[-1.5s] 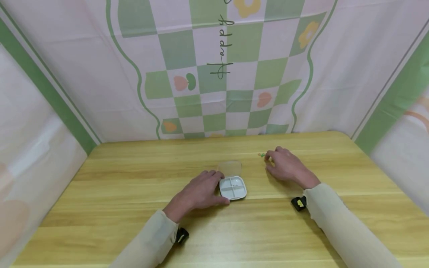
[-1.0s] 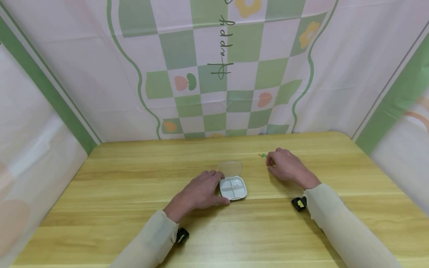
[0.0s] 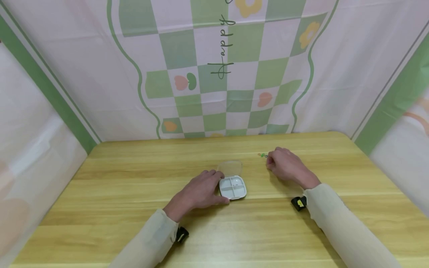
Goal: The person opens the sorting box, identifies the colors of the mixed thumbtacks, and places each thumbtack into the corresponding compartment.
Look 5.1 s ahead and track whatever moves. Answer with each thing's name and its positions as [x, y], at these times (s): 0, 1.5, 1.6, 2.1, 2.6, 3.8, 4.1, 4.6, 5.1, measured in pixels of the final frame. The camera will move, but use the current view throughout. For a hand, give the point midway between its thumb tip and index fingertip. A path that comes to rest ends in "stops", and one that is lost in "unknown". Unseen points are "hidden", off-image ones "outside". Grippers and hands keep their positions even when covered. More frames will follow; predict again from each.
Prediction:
yellow thumbtack: [268, 165] [250, 172] [248, 173] [242, 181] [238, 186] [236, 190] stops
right hand: [279, 166] [261, 174] [259, 176] [252, 183] [250, 187] [248, 190] [249, 188] [249, 188] [257, 185]

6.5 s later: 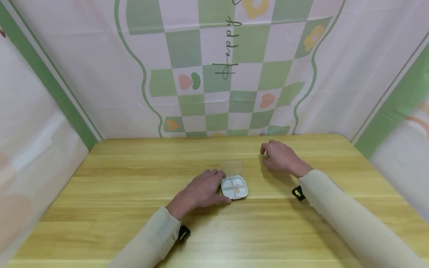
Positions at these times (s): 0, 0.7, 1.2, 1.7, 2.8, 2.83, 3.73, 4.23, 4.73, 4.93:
orange-gold thumbtack: [261, 155] [261, 155] [260, 153] [259, 153] [257, 156] [257, 156] [254, 164] [253, 167] [252, 169] [250, 171]
right hand: [272, 157] [271, 154] [271, 155] [271, 154] [269, 157] [269, 157] [263, 167] [262, 169] [261, 173] [259, 174]

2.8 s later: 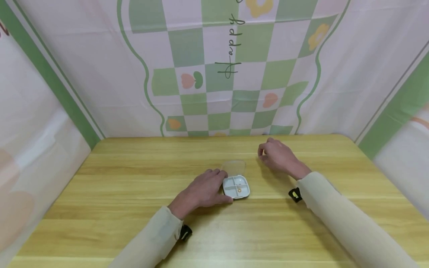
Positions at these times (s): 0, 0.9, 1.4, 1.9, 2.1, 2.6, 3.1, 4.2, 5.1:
orange-gold thumbtack: [259, 156] [256, 164] [255, 167] [253, 169] [252, 171] [248, 175] [244, 181] [243, 187] [244, 190]
right hand: [271, 157] [266, 167] [265, 169] [263, 173] [261, 174] [258, 178] [253, 183] [253, 190] [253, 190]

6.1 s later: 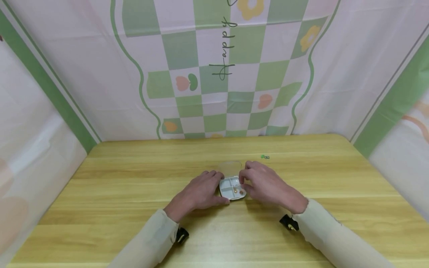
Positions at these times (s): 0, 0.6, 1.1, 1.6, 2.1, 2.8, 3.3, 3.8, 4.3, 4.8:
right hand: [250, 187] [259, 177] [266, 169] [274, 163] [279, 160] [282, 156] [278, 157] [278, 158] [280, 157] [275, 161]

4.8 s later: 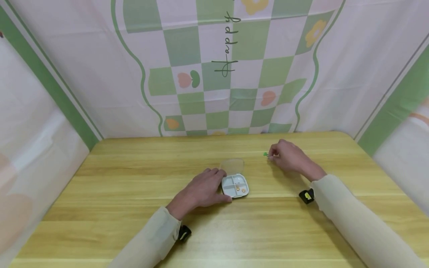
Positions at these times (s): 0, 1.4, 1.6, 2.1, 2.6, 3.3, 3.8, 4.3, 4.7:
dark blue-gray thumbtack: [269, 157] [257, 165] [256, 166] [251, 171] [240, 181] [234, 190] stops
right hand: [278, 159] [267, 167] [266, 168] [260, 173] [250, 183] [243, 191] stops

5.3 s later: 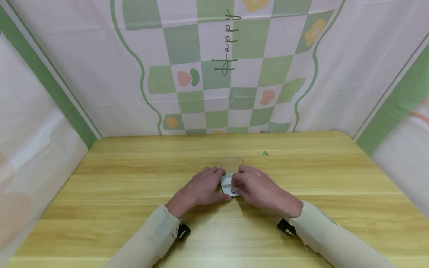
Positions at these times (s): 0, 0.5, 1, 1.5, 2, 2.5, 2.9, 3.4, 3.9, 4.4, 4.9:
right hand: [243, 190] [246, 188] [249, 183] [254, 178] [262, 170] [269, 161] [274, 157] [277, 154] stops

